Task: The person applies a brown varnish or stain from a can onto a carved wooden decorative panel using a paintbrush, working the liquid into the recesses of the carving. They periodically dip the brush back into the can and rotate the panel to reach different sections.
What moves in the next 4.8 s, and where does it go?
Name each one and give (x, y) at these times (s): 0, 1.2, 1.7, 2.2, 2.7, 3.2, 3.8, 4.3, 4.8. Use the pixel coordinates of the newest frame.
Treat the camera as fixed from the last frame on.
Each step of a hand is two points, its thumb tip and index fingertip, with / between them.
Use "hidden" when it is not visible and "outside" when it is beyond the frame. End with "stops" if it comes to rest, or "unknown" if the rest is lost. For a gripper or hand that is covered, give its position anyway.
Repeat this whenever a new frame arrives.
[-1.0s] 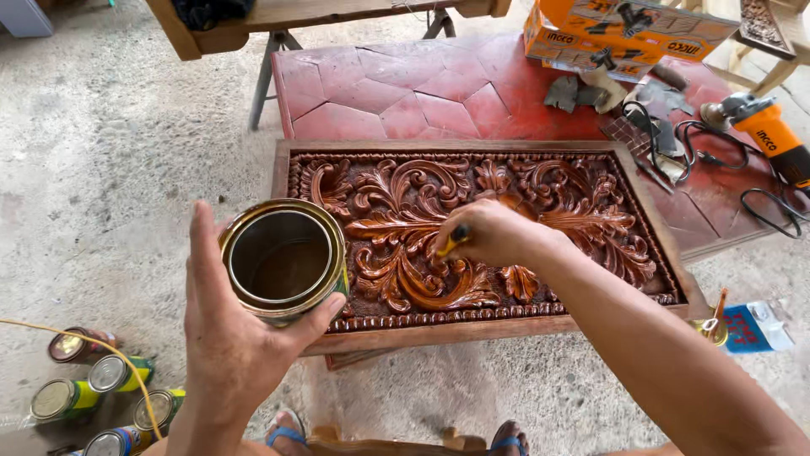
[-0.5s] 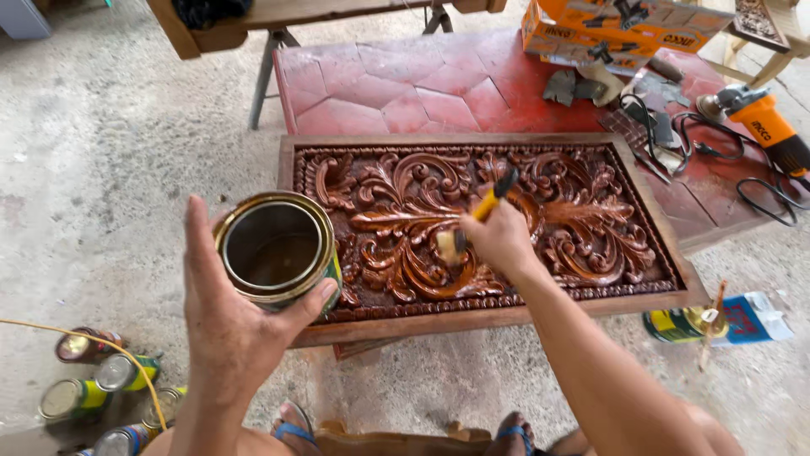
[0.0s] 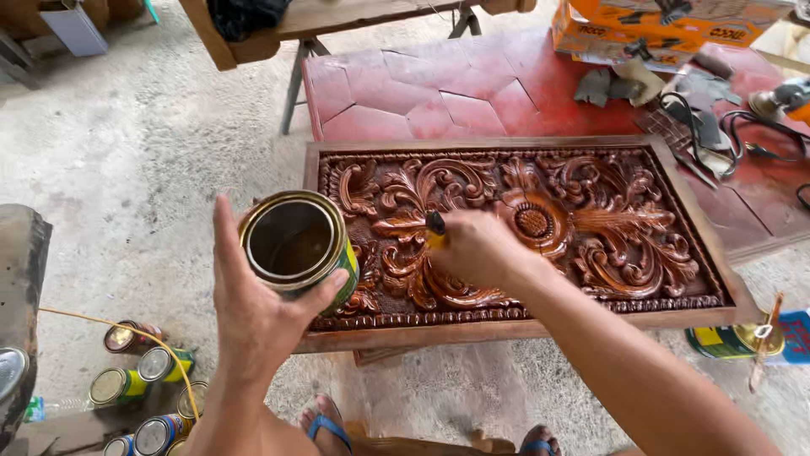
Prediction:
open green and yellow varnish can: (300, 252) (312, 257) (324, 246) (258, 242) (234, 261) (214, 275) (226, 270) (255, 259) (280, 255)
paintbrush with yellow and black handle: (435, 232) (536, 284) (474, 306) (424, 307) (540, 181) (584, 217) (554, 236) (443, 266) (432, 324)
left hand: (339, 273)/(211, 198) (343, 293)/(236, 211) (366, 274)/(248, 194) (315, 264)/(164, 200) (280, 279)/(134, 216) (254, 280)/(141, 234) (254, 281)/(155, 241) (292, 276)/(171, 212) (330, 281)/(205, 202)
right hand: (437, 237)/(447, 234) (534, 295)/(528, 283) (458, 320)/(452, 300) (426, 310)/(415, 300) (532, 196)/(531, 178) (572, 227)/(575, 211) (538, 249)/(537, 242) (437, 277)/(431, 260) (431, 339)/(418, 324)

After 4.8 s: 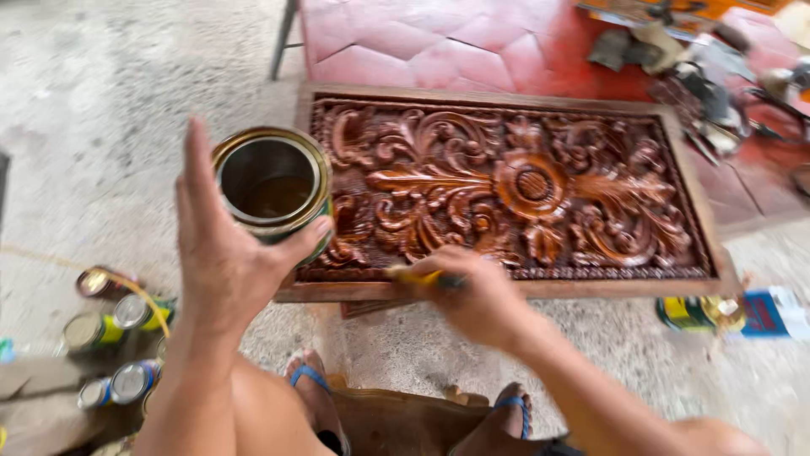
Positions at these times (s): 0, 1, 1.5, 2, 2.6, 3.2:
open green and yellow varnish can: (272, 191) (360, 234) (505, 372) outside (674, 85) (586, 21)
paintbrush with yellow and black handle: (425, 279) (756, 358) hidden hidden hidden (731, 102)
left hand: (325, 226)/(188, 122) (394, 275)/(344, 184) (529, 429)/(428, 388) outside (671, 127)/(678, 15) (595, 55)/outside
right hand: (423, 293)/(412, 278) (750, 370)/(745, 350) (735, 347)/(728, 331) (734, 313)/(724, 291) outside/(808, 253) (737, 93)/(764, 56)

